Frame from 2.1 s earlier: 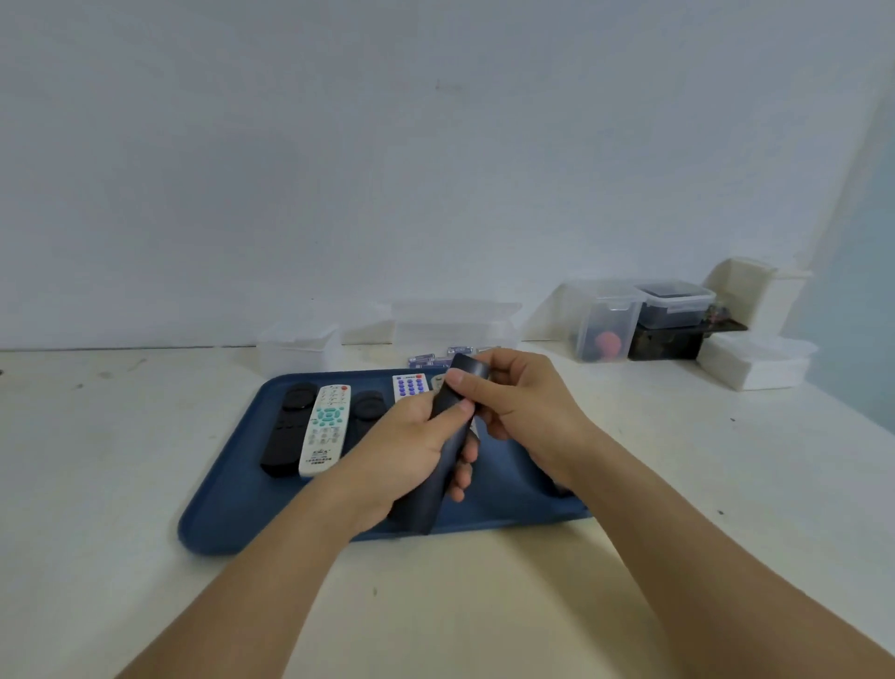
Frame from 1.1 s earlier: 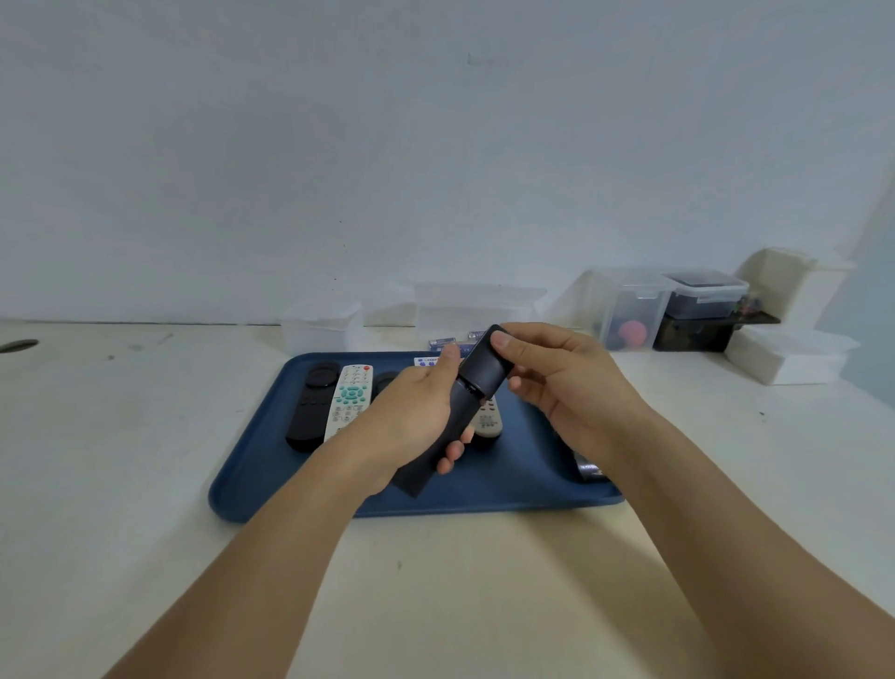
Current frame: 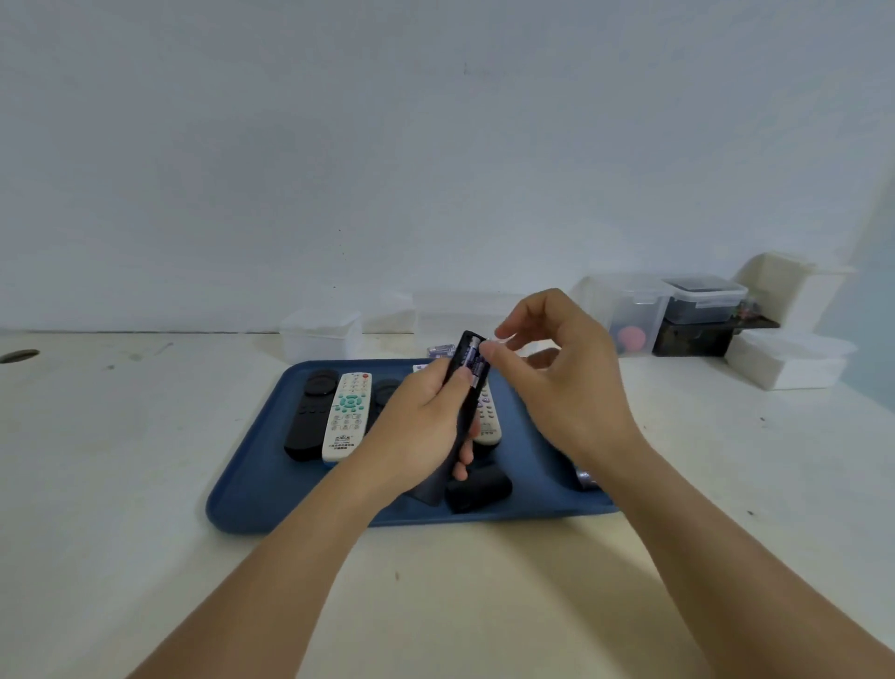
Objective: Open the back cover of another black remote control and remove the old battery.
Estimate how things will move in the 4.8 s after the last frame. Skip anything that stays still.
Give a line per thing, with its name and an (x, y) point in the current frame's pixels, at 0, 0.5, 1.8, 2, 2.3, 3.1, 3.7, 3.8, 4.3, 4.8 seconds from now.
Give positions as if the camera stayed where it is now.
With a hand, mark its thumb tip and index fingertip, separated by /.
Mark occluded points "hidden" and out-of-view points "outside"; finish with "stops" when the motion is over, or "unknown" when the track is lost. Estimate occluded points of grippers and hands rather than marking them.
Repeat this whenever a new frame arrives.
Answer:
slim black remote control: (450, 417) (459, 418) (450, 432) (458, 430) (457, 430) (438, 436) (457, 437) (454, 432) (417, 370) (420, 381)
purple AAA battery: (467, 354) (472, 362) (465, 372) (512, 343) (545, 476) (507, 503) hidden hidden hidden (481, 406)
purple AAA battery: (477, 360) hidden hidden (483, 372) (489, 378) (470, 387) (505, 400) (500, 400) (436, 418) (434, 410)
left hand: (469, 366)/(479, 392) (479, 381)/(474, 405) (468, 381)/(467, 411) (478, 376)/(480, 409) (466, 379)/(492, 406) (454, 406)/(466, 420) (473, 391)/(494, 418) (472, 385)/(486, 410) (424, 346)/(446, 356) (419, 348)/(454, 364)
right hand: (488, 343)/(506, 333) (483, 353)/(497, 337) (471, 363)/(475, 352) (519, 336)/(527, 322) (528, 337)/(505, 362) (527, 503)/(486, 501) (510, 356)/(516, 380) (487, 363)/(515, 401) (445, 378)/(486, 436) (429, 420)/(442, 390)

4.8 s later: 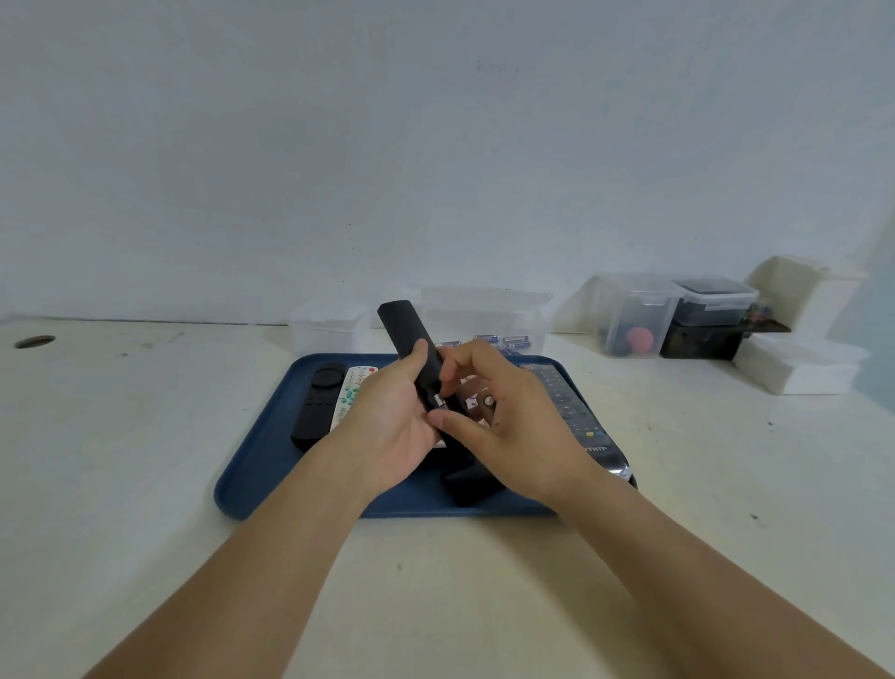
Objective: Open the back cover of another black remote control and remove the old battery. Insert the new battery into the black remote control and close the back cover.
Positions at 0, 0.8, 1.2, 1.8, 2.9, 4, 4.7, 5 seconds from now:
slim black remote control: (425, 375) (430, 387) (426, 385) (246, 330) (263, 351) (258, 339) (386, 345) (396, 352)
purple AAA battery: (439, 405) (450, 399) (455, 396) hidden hidden hidden hidden hidden
left hand: (426, 343)/(459, 359) (439, 365)/(460, 367) (427, 356)/(457, 366) (277, 315)/(284, 317) (289, 323)/(293, 332) (279, 310)/(279, 309) (385, 311)/(417, 324) (398, 315)/(427, 331)
right hand: (434, 414)/(447, 384) (437, 403)/(436, 399) (461, 396)/(443, 384) (375, 328)/(370, 336) (322, 336)/(315, 323) (407, 301)/(388, 312) (506, 314)/(509, 332) (507, 345)/(519, 337)

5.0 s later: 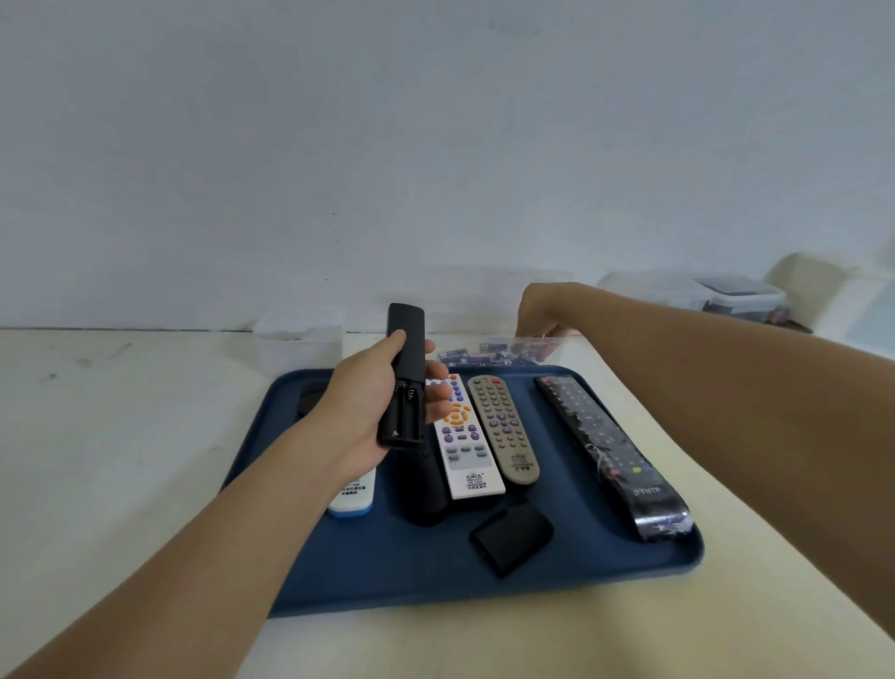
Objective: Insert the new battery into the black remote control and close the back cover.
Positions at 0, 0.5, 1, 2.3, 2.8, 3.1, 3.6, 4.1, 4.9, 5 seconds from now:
slim black remote control: (404, 377) (408, 372) (405, 372) (439, 430) (452, 381) (466, 386) (466, 379) (446, 382) stops
purple AAA battery: hidden hidden hidden (499, 443) (481, 438) (486, 429) (475, 446) (467, 443) (456, 439) (451, 439)
purple AAA battery: hidden hidden hidden hidden (544, 417) (556, 410) (542, 425) (511, 446) (521, 429) (523, 429)
left hand: (406, 332)/(441, 350) (410, 326)/(444, 344) (410, 328)/(442, 345) (446, 397)/(460, 380) (479, 394)/(494, 376) (461, 397)/(502, 403) (458, 401)/(494, 391) (456, 397)/(481, 404) (453, 394)/(482, 381) (449, 393)/(476, 382)
right hand: (519, 355)/(531, 344) (524, 362)/(528, 355) (498, 331)/(514, 336) (505, 393)/(505, 424) (485, 407)/(484, 414) (495, 394)/(497, 401) (477, 418)/(484, 422) (452, 448)/(452, 443) (518, 373)/(494, 368) (517, 371)/(503, 372)

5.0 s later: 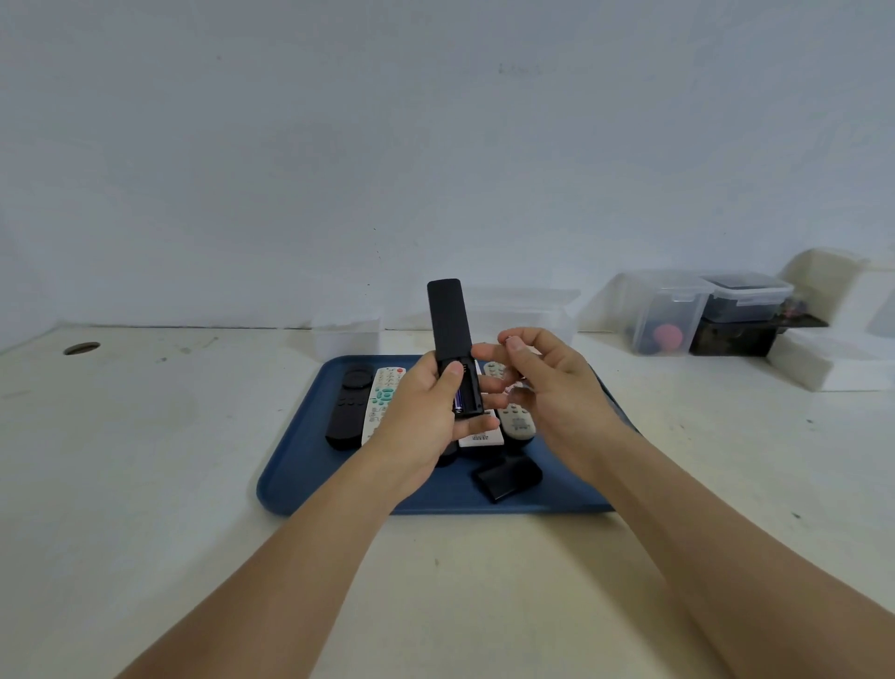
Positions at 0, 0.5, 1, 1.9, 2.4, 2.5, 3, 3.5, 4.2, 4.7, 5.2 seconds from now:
slim black remote control: (454, 349) (435, 356) (432, 346) (470, 341) (438, 348) (439, 347) (440, 352) (449, 351) (451, 359) (450, 379) (485, 369)
black battery cover: (508, 476) (508, 476) (508, 476) (508, 476) (506, 473) (508, 469) (516, 480) (486, 389) (485, 395) (477, 409) (518, 393)
purple AAA battery: (459, 398) (456, 392) (448, 376) (462, 374) (444, 370) (447, 370) (451, 375) hidden hidden hidden hidden
purple AAA battery: (515, 388) (469, 375) (462, 380) (475, 374) (457, 370) (459, 369) (463, 374) hidden hidden hidden hidden
left hand: (456, 360)/(479, 353) (448, 360)/(463, 359) (462, 370)/(462, 358) (479, 373)/(500, 368) (464, 363)/(470, 366) (467, 364)/(472, 367) (473, 374)/(475, 369) (456, 356)/(468, 339) (434, 333)/(465, 331) (413, 325)/(459, 336) (464, 331)/(496, 323)
right hand: (510, 341)/(499, 342) (483, 363)/(489, 367) (471, 392)/(470, 386) (475, 395)/(474, 379) (509, 484)/(500, 457) (512, 483)/(500, 451) (518, 497)/(508, 464) (472, 399)/(500, 388) (468, 406)/(482, 405) (467, 413)/(460, 410) (492, 354)/(484, 376)

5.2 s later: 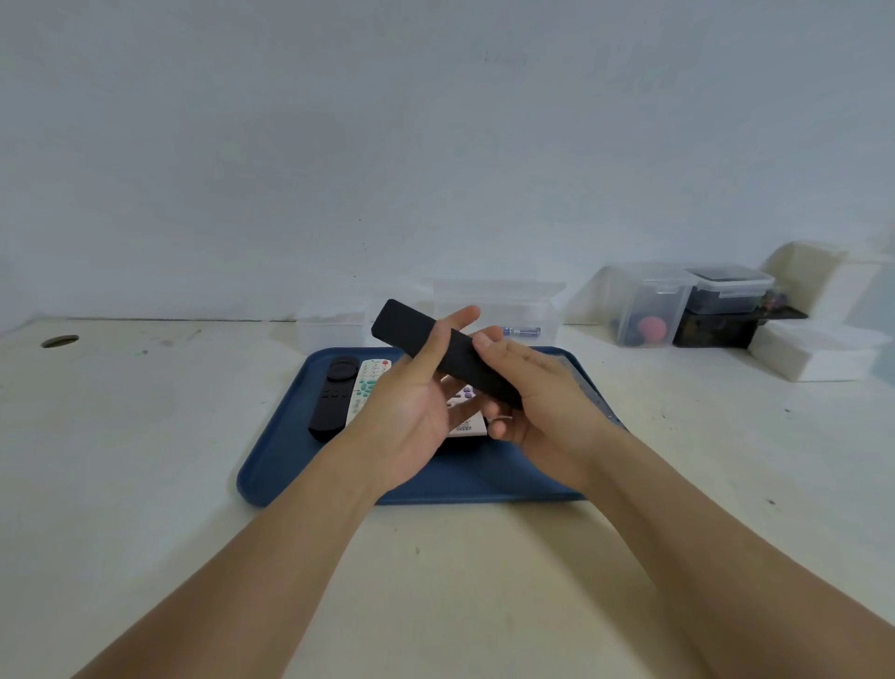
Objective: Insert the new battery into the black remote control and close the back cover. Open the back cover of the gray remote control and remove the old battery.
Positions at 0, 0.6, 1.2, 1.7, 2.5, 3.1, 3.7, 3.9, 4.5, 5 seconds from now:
slim black remote control: (449, 353) (539, 399) (539, 404) stops
gray remote control with black back: (492, 388) (492, 388) (492, 388) (482, 386) (525, 286) (472, 397) (472, 394) (468, 398) (461, 407) (456, 404)
battery cover with white label: hidden hidden hidden hidden hidden (501, 353) (494, 348) (489, 357) (489, 367) (490, 355)
left hand: (445, 322)/(479, 314) (494, 439)/(489, 379) (479, 444)/(474, 398) (470, 444)/(471, 397) (446, 346)/(450, 360) (490, 377)/(503, 367) (471, 348)/(507, 383) (459, 340)/(500, 378) (465, 365)/(477, 398) (465, 373)/(481, 380)
right hand: (473, 344)/(465, 366) (539, 409)/(533, 387) (470, 406)/(491, 397) (476, 426)/(506, 423) (528, 350)/(521, 327) (533, 320)/(515, 306) (478, 362)/(496, 306) (472, 390)/(488, 304) (477, 383)/(483, 367) (494, 349)/(491, 344)

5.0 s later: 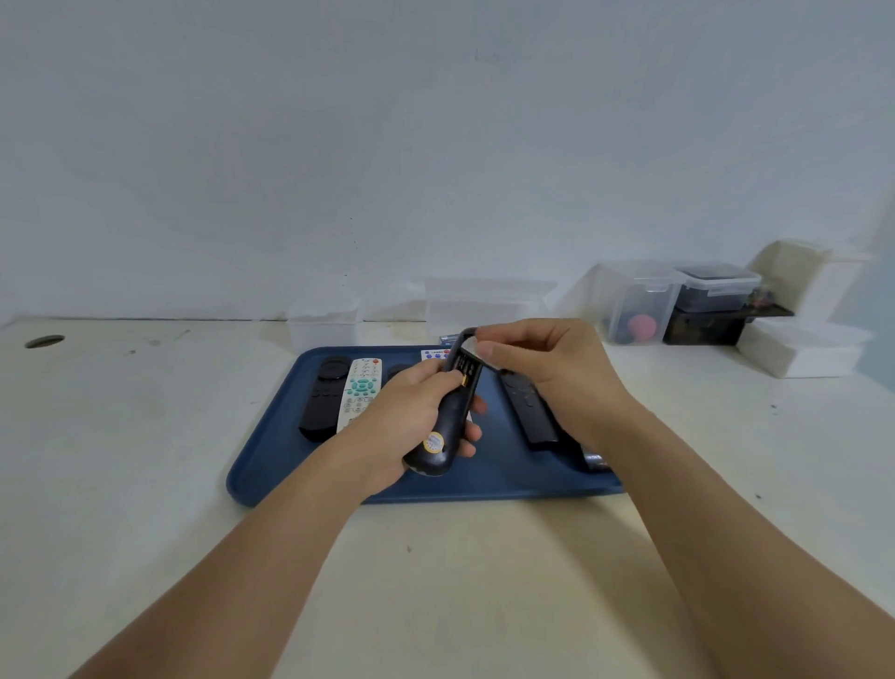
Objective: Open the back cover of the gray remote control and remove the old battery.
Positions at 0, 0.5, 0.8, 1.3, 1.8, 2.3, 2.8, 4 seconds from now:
gray remote control with black back: (447, 402) (446, 403) (453, 403) (457, 405) (457, 406) (454, 400) (445, 344) (446, 377)
battery cover with white label: (481, 353) (570, 394) hidden hidden hidden hidden hidden (581, 400)
black and gold battery: (461, 370) (455, 361) (464, 364) (491, 362) (517, 361) (543, 359) hidden (490, 379)
black and gold battery: (470, 372) (465, 365) (472, 368) (471, 377) (472, 372) (473, 367) (452, 360) (445, 397)
left hand: (457, 371)/(472, 378) (456, 372)/(470, 374) (455, 353)/(484, 380) (461, 368)/(485, 378) (473, 370)/(483, 377) (461, 360)/(484, 383) (423, 331)/(438, 332) (438, 347)/(451, 329)
right hand: (485, 347)/(482, 342) (567, 388)/(575, 375) (511, 336)/(519, 325) (479, 355)/(481, 346) (478, 350)/(488, 342) (519, 321)/(507, 336) (464, 359)/(467, 398) (449, 373)/(455, 375)

